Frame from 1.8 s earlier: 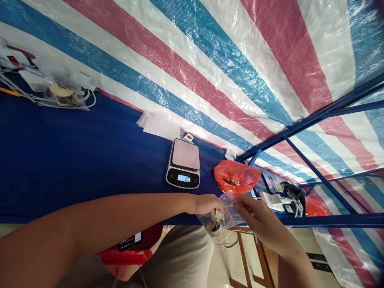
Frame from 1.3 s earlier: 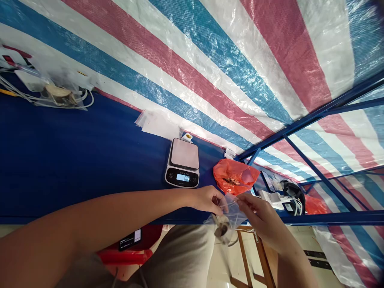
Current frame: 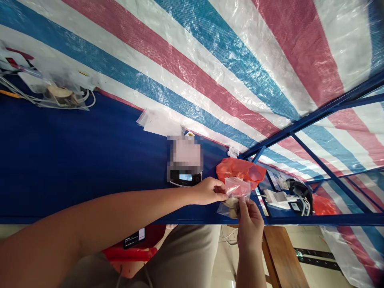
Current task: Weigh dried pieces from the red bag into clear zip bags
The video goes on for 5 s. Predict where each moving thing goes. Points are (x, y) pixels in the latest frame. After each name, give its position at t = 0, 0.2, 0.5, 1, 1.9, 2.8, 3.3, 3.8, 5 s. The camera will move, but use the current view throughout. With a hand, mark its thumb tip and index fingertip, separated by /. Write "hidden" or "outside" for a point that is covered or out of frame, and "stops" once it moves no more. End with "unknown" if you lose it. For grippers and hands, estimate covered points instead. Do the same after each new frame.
clear zip bag: (235, 198) (234, 199) (232, 197) (232, 193) (230, 191) (216, 150) (202, 154) (202, 154) (197, 136)
left hand: (230, 200)/(227, 199) (231, 197)/(227, 197) (232, 196)/(228, 194) (231, 204)/(228, 197) (230, 188)/(224, 192) (207, 144)/(199, 133) (167, 123)/(165, 125) (168, 124)/(151, 129) (169, 128)/(164, 141)
right hand: (242, 197)/(240, 199) (238, 198)/(237, 199) (235, 199)/(234, 196) (228, 201)/(230, 194) (234, 201)/(235, 196) (221, 151)/(224, 155) (220, 167)/(217, 171) (217, 174)/(223, 191) (206, 124)/(206, 116)

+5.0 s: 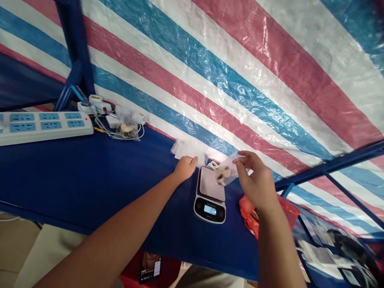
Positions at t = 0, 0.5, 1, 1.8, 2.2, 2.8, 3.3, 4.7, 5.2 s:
clear zip bag: (226, 170) (146, 133) stops
clear zip bag: hidden hidden hidden (227, 178) (261, 271) (241, 285) (236, 287) (228, 280) (229, 280)
right hand: (238, 164)/(237, 156) (155, 120)/(149, 124) (186, 126)/(191, 133) (232, 179)/(237, 190) (275, 255)/(275, 269) (277, 262)/(270, 253) (268, 218)/(265, 216) (246, 203)/(243, 200) (250, 205)/(248, 200)

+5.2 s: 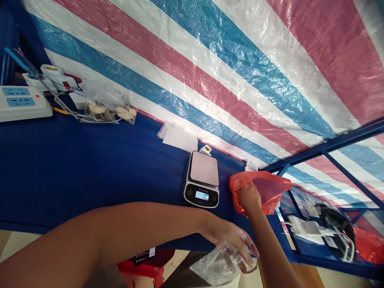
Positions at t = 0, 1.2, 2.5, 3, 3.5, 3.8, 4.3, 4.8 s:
clear zip bag: (220, 264) (224, 255) hidden hidden (240, 271) (234, 271) (230, 250) (231, 243)
handful of dried slices: hidden (256, 185) (271, 262) (266, 252) (253, 226) (251, 224) (255, 226) (259, 221)
left hand: (241, 278)/(257, 260) (256, 262)/(256, 244) unknown
right hand: (244, 188)/(243, 183) (250, 180)/(248, 183) (251, 240)/(252, 247) (246, 228)/(249, 238) (246, 209)/(245, 216) (248, 211)/(247, 217) (252, 213)/(253, 216) (256, 213)/(257, 210)

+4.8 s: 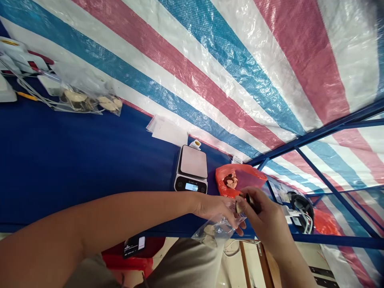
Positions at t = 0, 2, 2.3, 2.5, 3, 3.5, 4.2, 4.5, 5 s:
clear zip bag: (217, 228) (198, 163) stops
handful of dried slices: (242, 206) hidden (219, 194) (222, 196) (225, 194) (223, 193) (221, 196) (220, 197) (219, 189)
left hand: (239, 231)/(242, 220) (170, 136)/(162, 139) (170, 136)/(163, 140) (171, 139)/(164, 142) stops
right hand: (239, 199)/(241, 197) (219, 183)/(219, 189) (220, 187)/(221, 186) (223, 190)/(223, 187) (223, 189)/(222, 191) (224, 190)/(221, 192) (222, 191)/(220, 185) (225, 190)/(219, 190) (220, 189)/(217, 189)

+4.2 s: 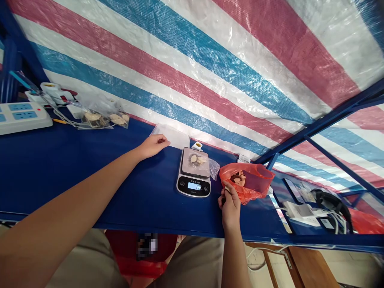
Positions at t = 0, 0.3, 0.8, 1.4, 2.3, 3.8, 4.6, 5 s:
handful of dried slices: (224, 194) (224, 194) (222, 187) (222, 187) (215, 174) (216, 183) stops
left hand: (171, 143)/(165, 146) (172, 143)/(166, 146) (172, 143)/(166, 146) (172, 144)/(165, 146) (189, 159)/(193, 159) (167, 141)/(166, 152) (168, 143)/(162, 153) (170, 142)/(160, 151)
right hand: (225, 188)/(223, 183) (227, 187)/(222, 188) (222, 186)/(221, 187) (224, 187)/(226, 190) (216, 168)/(217, 171) (220, 178)/(222, 180) stops

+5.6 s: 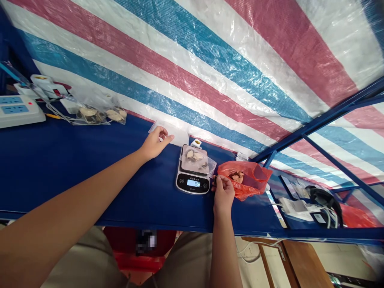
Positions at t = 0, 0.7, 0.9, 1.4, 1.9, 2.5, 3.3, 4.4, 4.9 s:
handful of dried slices: (214, 182) (215, 181) (216, 181) (216, 183) (216, 184) (219, 186) (217, 170) (203, 162) (203, 162)
left hand: (173, 138)/(166, 135) (172, 146)/(163, 146) (172, 146)/(165, 146) (175, 146)/(169, 146) (197, 164)/(205, 162) (197, 168)/(205, 166) (169, 137)/(171, 137) (172, 139)/(159, 143) (172, 142)/(161, 145)
right hand: (218, 176)/(218, 177) (218, 176)/(220, 178) (218, 176)/(221, 179) (219, 178)/(220, 177) (218, 180)/(219, 177) (220, 182)/(219, 177) (220, 168)/(220, 167) (221, 180)/(228, 195) (218, 180)/(226, 195)

